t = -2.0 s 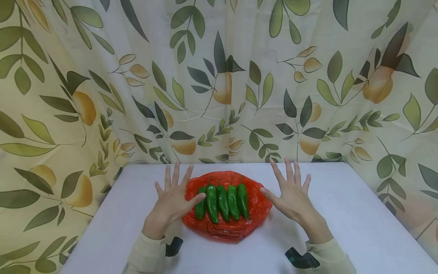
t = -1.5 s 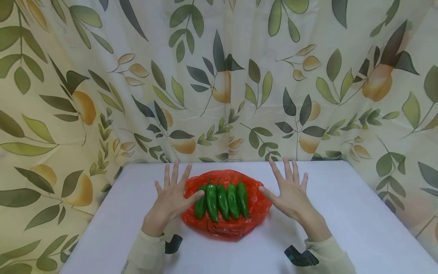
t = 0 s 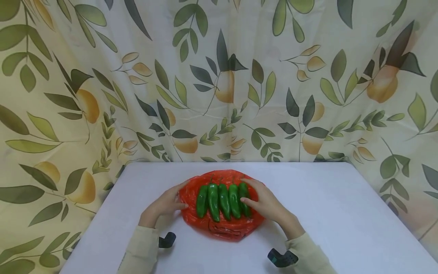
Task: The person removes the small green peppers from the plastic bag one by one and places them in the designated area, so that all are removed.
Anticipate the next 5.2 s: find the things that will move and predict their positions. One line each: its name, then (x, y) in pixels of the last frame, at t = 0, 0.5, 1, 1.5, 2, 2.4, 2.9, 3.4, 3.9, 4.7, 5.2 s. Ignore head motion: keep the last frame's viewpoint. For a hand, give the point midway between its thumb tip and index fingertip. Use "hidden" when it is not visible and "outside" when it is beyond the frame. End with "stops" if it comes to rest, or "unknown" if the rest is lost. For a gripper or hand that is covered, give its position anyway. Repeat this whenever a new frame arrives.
small green pepper: (244, 197) (244, 197) (244, 197) (244, 197) (244, 197) (244, 197) (244, 198) (245, 196) (248, 190) (265, 185) (278, 182)
right hand: (249, 189) (250, 193) (249, 195) (248, 195) (247, 195) (247, 195) (247, 195) (247, 193) (252, 186) (268, 180) (281, 176)

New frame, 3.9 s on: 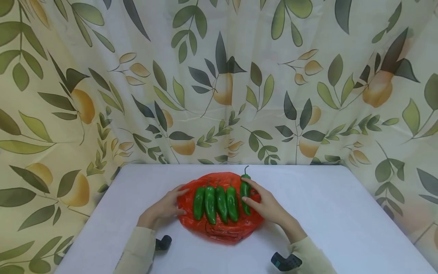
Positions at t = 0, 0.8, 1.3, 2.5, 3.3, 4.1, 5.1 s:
small green pepper: (246, 193) (263, 187) (275, 184) (284, 193) (285, 198) (280, 200) (280, 200)
right hand: (249, 189) (266, 183) (279, 179) (286, 189) (284, 192) (286, 188) (264, 184)

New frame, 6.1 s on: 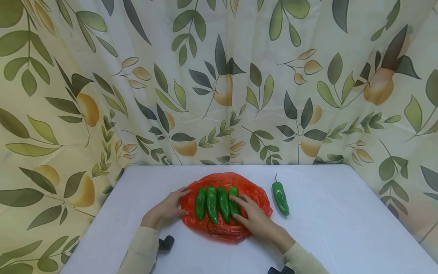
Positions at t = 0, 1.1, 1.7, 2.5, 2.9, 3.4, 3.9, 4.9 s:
small green pepper: (234, 202) (238, 198) (245, 192) (262, 182) (274, 179) (286, 181) (292, 192) (291, 199)
right hand: (238, 205) (240, 205) (247, 199) (265, 187) (277, 183) (288, 184) (296, 191) (297, 192)

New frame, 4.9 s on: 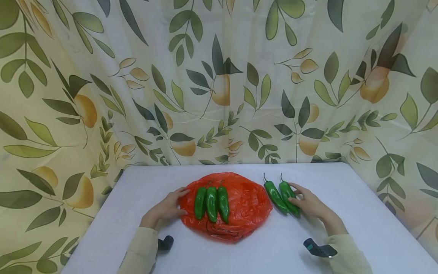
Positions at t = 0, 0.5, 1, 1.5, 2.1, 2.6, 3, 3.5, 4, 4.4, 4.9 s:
small green pepper: (222, 203) (222, 203) (222, 203) (222, 203) (222, 203) (222, 203) (222, 203) (223, 203) (228, 198) (234, 194) (239, 191)
right hand: (295, 191) (294, 191) (296, 192) (297, 187) (274, 178) (242, 194) (232, 208) (228, 219) (235, 209) (245, 203) (252, 193)

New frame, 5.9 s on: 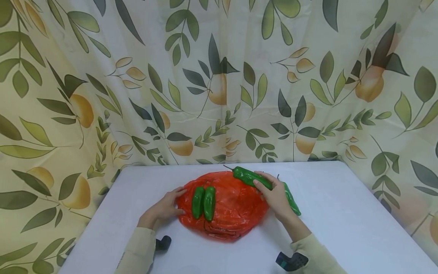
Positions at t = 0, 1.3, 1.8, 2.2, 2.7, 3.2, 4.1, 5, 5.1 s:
small green pepper: (251, 178) (277, 166) (285, 164) (292, 167) (302, 171) (304, 176) (304, 188) (298, 194) (298, 194)
right hand: (262, 176) (282, 169) (291, 160) (299, 162) (309, 166) (309, 173) (307, 183) (300, 191) (300, 191)

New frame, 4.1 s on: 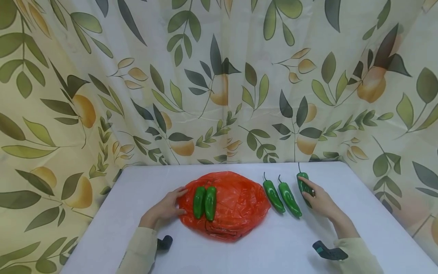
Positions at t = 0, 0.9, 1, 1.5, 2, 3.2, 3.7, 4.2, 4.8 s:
small green pepper: (305, 189) (299, 195) stops
right hand: (308, 184) (302, 191) (301, 191) (302, 190) (304, 183) (252, 183) (232, 188) (220, 197) (214, 209)

